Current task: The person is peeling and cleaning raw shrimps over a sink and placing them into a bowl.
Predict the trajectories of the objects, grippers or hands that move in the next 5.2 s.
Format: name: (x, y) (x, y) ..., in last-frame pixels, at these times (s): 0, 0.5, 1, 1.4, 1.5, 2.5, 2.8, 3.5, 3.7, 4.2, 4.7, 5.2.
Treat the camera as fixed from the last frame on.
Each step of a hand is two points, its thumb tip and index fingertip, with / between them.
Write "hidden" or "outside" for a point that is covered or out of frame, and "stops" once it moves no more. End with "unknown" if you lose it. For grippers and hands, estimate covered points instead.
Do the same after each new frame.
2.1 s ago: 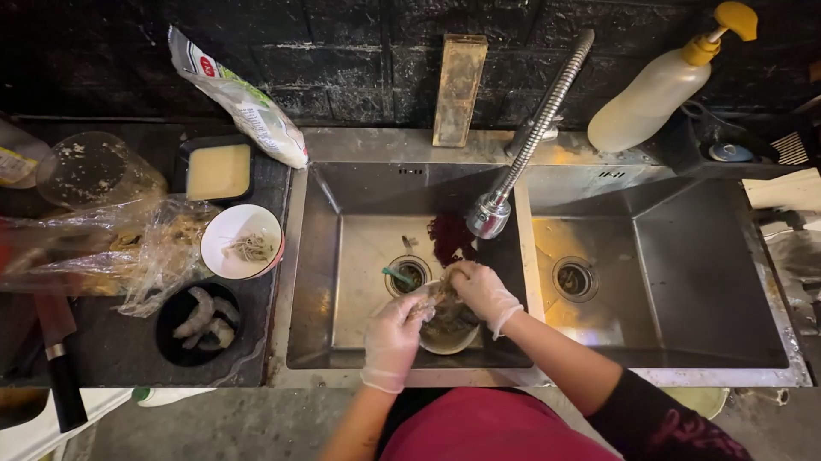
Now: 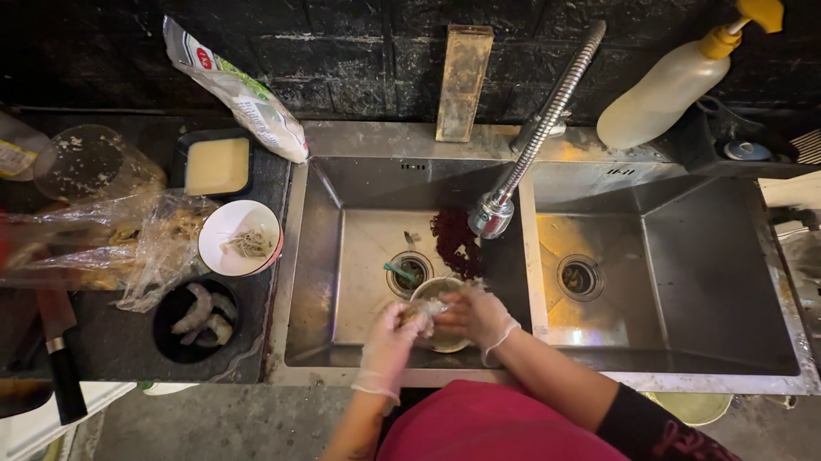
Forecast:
raw grey shrimp: (430, 309) (425, 297) (423, 289) (430, 291) (427, 291) (398, 282) (401, 285) (343, 288) (349, 289) (371, 279) (395, 274) (397, 275)
left hand: (427, 315)/(428, 316) (426, 304)/(429, 295) (419, 296)/(419, 280) (421, 283)/(423, 273) (415, 281)/(419, 272) (383, 284)/(386, 271) (387, 284)/(391, 271) (329, 292)/(331, 281) (337, 294)/(339, 284) (359, 292)/(356, 273) (389, 288)/(389, 295) (394, 285)/(395, 289)
right hand: (458, 287)/(440, 303) (428, 308)/(431, 289) (433, 292)/(436, 288) (430, 294)/(424, 292) (437, 292)/(433, 291) (447, 281)/(453, 276) (457, 295)/(443, 274) (377, 268)/(377, 265) (270, 237)/(259, 223) (370, 270)/(367, 259) (402, 275)/(404, 266) (405, 281)/(405, 272)

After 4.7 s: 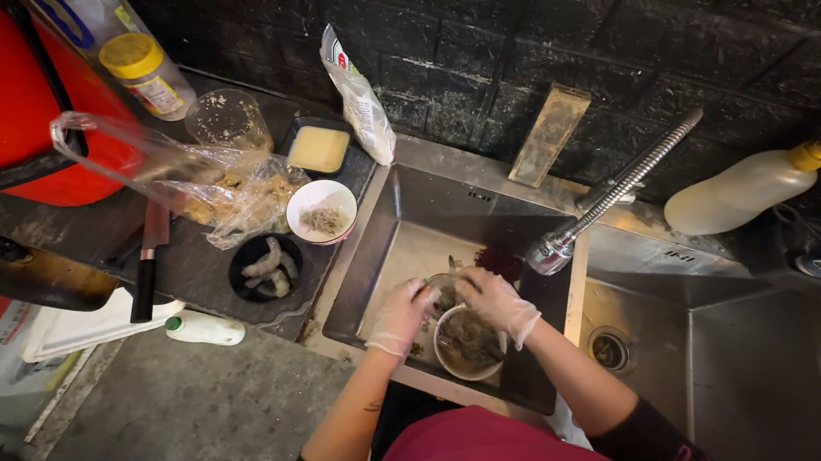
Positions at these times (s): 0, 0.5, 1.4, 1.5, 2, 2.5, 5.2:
raw grey shrimp: (443, 282) (446, 282) (450, 282) (450, 281) (457, 272) (489, 272) hidden
left hand: (435, 292)/(432, 299) (443, 289)/(441, 294) (433, 285)/(432, 285) (431, 285)/(430, 285) (438, 265)/(447, 290) (435, 289)/(438, 296) unknown
right hand: (449, 284)/(451, 279) (452, 290)/(451, 284) (455, 296)/(460, 282) (455, 296)/(461, 284) (471, 282)/(465, 297) (494, 283)/(480, 303) (272, 116)/(273, 111)

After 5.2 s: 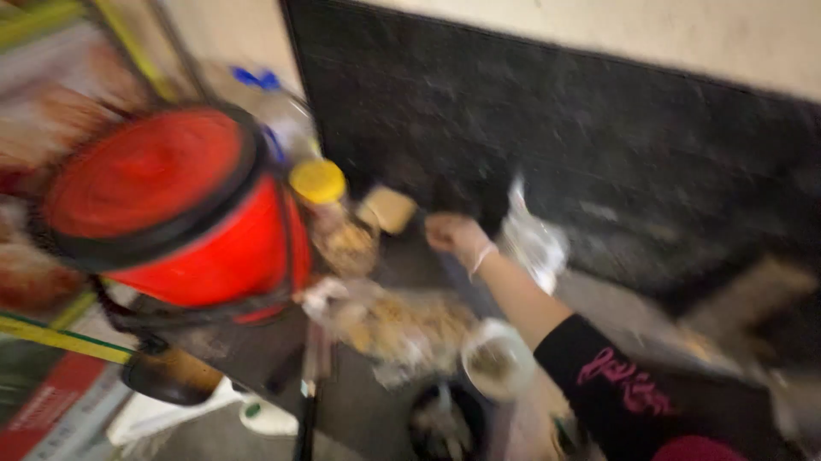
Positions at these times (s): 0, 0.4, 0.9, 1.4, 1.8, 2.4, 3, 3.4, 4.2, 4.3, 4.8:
right hand: (433, 240)/(431, 234) outside/(604, 431) outside outside outside outside outside outside outside outside outside

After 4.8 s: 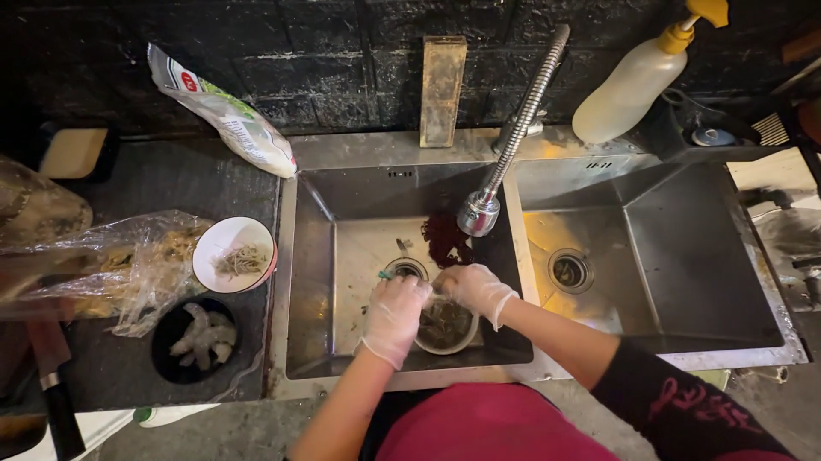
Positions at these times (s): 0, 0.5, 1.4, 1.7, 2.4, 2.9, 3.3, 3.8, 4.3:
raw grey shrimp: (435, 295) (399, 289) (424, 297) (429, 299) (430, 297) (428, 306) (425, 302) (421, 299) (414, 294)
left hand: (426, 293)/(422, 296) (397, 307)/(391, 293) (443, 298)/(433, 293) (440, 306)/(432, 294) (431, 313)/(424, 297) (438, 316)/(436, 298) (425, 315)/(429, 304) (416, 313)/(422, 298) (420, 302)/(418, 293)
right hand: (437, 281)/(439, 281) (433, 298)/(446, 264) (417, 295)/(422, 283) (420, 286)/(421, 284) (436, 283)/(430, 281) (423, 315)/(421, 291) (446, 266)/(434, 271) (438, 284)/(427, 267) (421, 303)/(424, 296)

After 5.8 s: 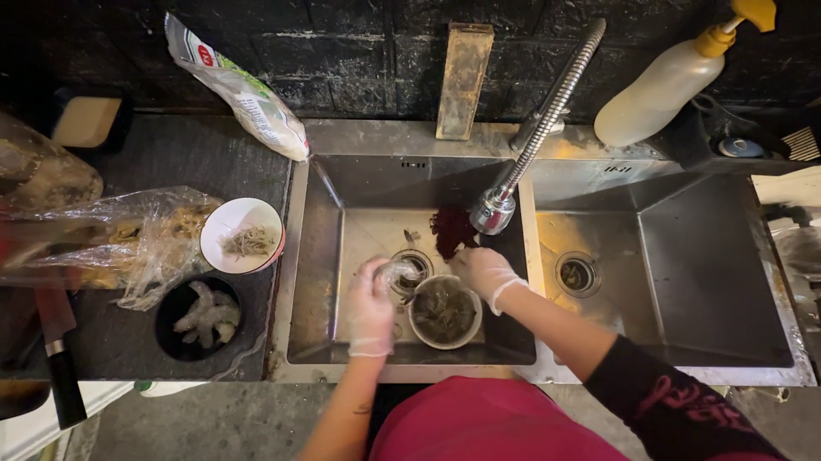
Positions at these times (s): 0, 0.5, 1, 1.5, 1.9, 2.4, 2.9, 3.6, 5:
raw grey shrimp: (399, 271) (407, 275) (403, 276) (410, 275) (411, 281) (413, 282) (396, 271) (431, 275) hidden
left hand: (385, 281)/(392, 267) (396, 278)/(400, 263) (391, 279)/(395, 266) (402, 278)/(405, 267) (402, 283)/(408, 271) (395, 284)/(405, 270) (378, 275)/(381, 261) (420, 281)/(411, 274) (444, 281)/(449, 275)
right hand: (454, 266)/(459, 266) (436, 276)/(432, 268) (441, 270)/(440, 266) (411, 286)/(410, 268) (421, 291)/(418, 280) (440, 282)/(433, 273) (461, 290)/(459, 276) (431, 281)/(436, 271) (447, 289)/(459, 300)

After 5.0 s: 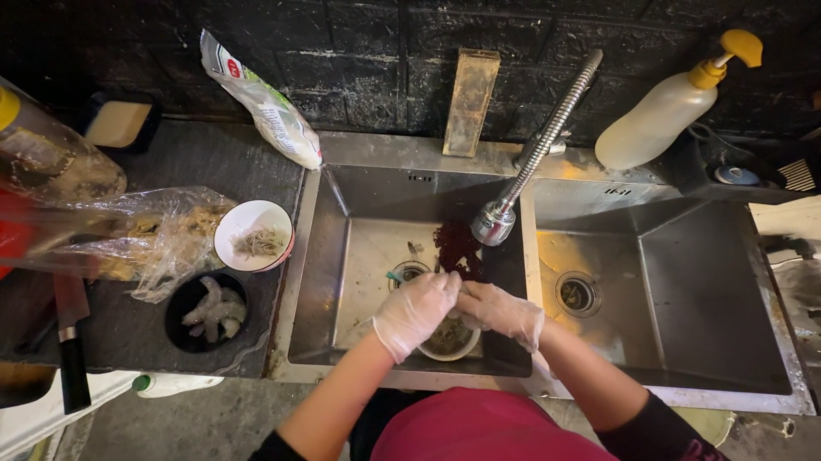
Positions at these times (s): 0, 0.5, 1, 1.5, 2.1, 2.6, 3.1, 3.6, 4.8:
raw grey shrimp: hidden hidden hidden (460, 301) (461, 288) (455, 289) (453, 284) (465, 282) (393, 286)
left hand: (446, 291)/(451, 285) (452, 297)/(455, 293) (447, 297)/(452, 297) (451, 295)/(452, 302) (458, 289)/(460, 289) (448, 297)/(448, 302) (433, 290)/(434, 294) (446, 287)/(451, 275) (371, 295)/(372, 283)
right hand: (448, 299)/(460, 310) (453, 310)/(455, 308) (481, 315)/(458, 302) (460, 306)/(455, 301) (459, 302)/(464, 297) (459, 301)/(468, 295) (462, 298)/(467, 295) (472, 287)/(458, 286) (443, 275)/(431, 268)

